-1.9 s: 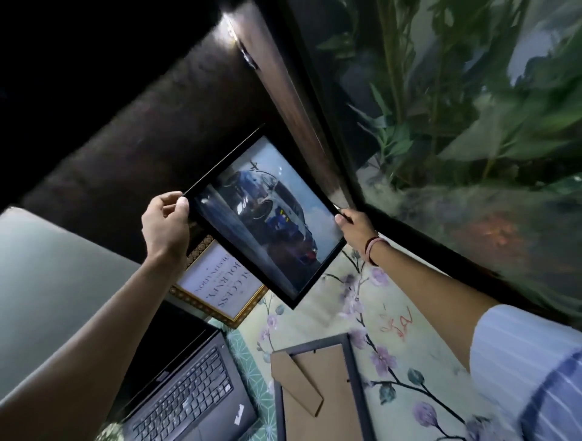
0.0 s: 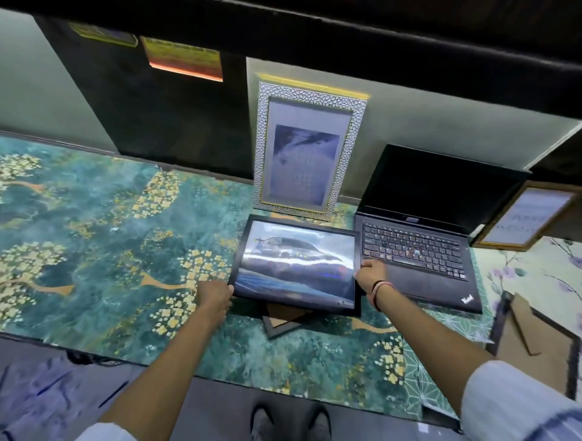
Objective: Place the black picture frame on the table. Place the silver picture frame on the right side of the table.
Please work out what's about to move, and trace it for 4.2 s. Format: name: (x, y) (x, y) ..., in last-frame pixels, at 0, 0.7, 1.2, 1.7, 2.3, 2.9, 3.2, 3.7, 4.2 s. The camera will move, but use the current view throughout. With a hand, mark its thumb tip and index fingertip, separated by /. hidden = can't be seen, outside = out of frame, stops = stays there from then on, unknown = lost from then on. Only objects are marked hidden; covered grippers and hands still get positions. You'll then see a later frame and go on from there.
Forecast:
silver textured picture frame: (305, 150) (305, 150) (306, 158) (336, 190) (494, 342) (560, 328) (564, 318) outside outside
left hand: (231, 282)/(228, 281) (244, 238)/(239, 241) (269, 177)/(274, 167) (290, 187)/(286, 183) (419, 290)/(449, 306) (508, 313)/(520, 318) (528, 317)/(517, 318) outside outside
right hand: (360, 278)/(357, 272) (353, 222)/(359, 222) (345, 163)/(343, 162) (398, 148)/(392, 155) (542, 271)/(557, 290) outside outside outside outside

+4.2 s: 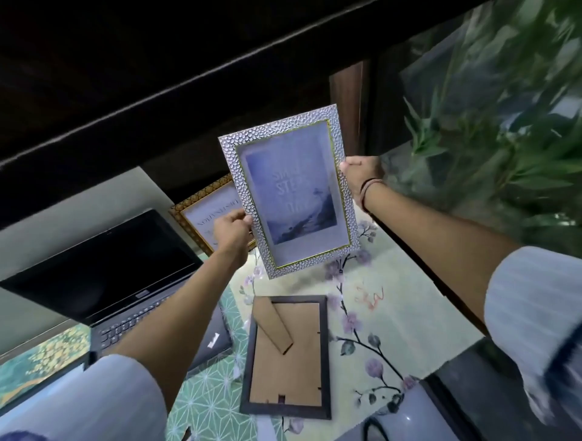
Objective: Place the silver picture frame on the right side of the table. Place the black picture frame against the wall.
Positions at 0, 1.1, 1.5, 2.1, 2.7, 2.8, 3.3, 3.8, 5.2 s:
black picture frame with car photo: (41, 386) (41, 386) (41, 386) (41, 386) (41, 386) (41, 386) (41, 386) outside outside
silver textured picture frame: (291, 191) (281, 167) (283, 167) (282, 165) (300, 192) stops
right hand: (339, 167)/(339, 169) (329, 155)/(327, 142) (331, 164)/(330, 140) (327, 164)/(323, 140) (255, 262)/(255, 253) (224, 288)/(229, 274) (71, 415)/(60, 420) (89, 399)/(71, 407) (43, 345)/(61, 303)

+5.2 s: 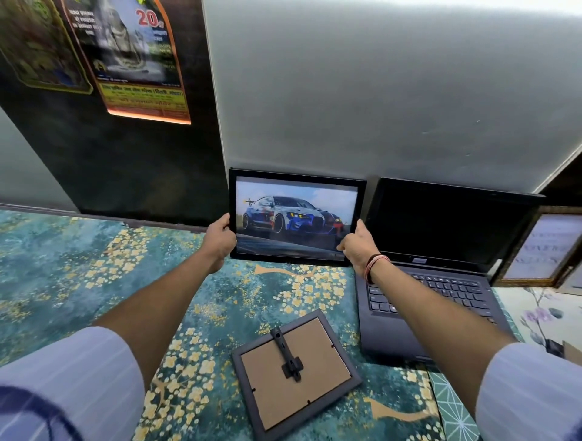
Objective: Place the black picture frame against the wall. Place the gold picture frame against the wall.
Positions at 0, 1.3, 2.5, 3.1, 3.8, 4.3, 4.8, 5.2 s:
gold picture frame with Success quote: (541, 247) (541, 247) (551, 248) (548, 256) (519, 279) (311, 254) (186, 213) (197, 207)
left hand: (229, 245)/(227, 220) (258, 269)/(249, 244) (575, 230)/(563, 217) outside/(566, 220) (529, 269)/(539, 267) (272, 312)/(279, 296) (152, 261)/(148, 260) (168, 252)/(165, 257)
right hand: (340, 248)/(358, 222) (347, 248)/(364, 232) outside (573, 311)/(581, 309) outside/(571, 294) (378, 223)/(373, 220) (190, 172)/(176, 172) (192, 169)/(182, 165)

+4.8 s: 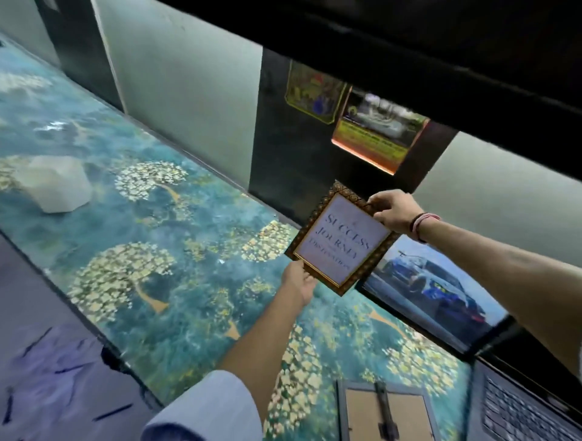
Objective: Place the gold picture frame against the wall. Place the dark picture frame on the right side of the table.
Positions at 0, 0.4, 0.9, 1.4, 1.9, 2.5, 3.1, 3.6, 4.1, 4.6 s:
left hand: (303, 267)/(307, 267) (308, 259)/(308, 265) (317, 254)/(318, 264) (319, 257)/(319, 267) (382, 377)/(381, 377) outside/(391, 429) outside outside outside outside
right hand: (380, 218)/(367, 211) (369, 208)/(360, 199) (377, 215)/(365, 201) (375, 229)/(371, 205) (445, 376)/(433, 352) outside outside outside outside outside

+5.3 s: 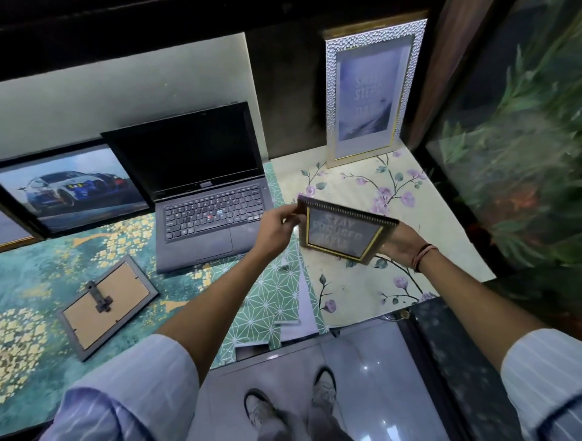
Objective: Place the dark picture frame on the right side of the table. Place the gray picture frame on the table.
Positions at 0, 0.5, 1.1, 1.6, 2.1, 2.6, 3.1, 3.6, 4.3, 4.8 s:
dark picture frame with Stay Focused quote: (346, 231) (342, 220) (345, 216) (337, 217) (342, 220) stops
small gray-backed picture frame: (108, 306) (108, 306) (108, 306) (108, 306) (108, 306) (108, 306) (106, 306) (123, 315) (105, 313) (101, 297)
left hand: (300, 217)/(306, 211) (313, 223)/(315, 220) (308, 237)/(322, 224) (304, 243)/(314, 234) (284, 261)/(287, 246) (165, 299)/(167, 297) (73, 331)/(74, 329) (60, 305)/(81, 319) (55, 344)/(74, 324) (63, 346)/(70, 333)
right hand: (371, 224)/(360, 223) (371, 245)/(364, 236) (375, 243)/(368, 232) (372, 243)/(365, 233) (369, 268)/(369, 263) (224, 288)/(223, 288) (140, 298)/(140, 295) (127, 285)/(129, 285) (116, 277)/(111, 283) (99, 256)/(104, 275)

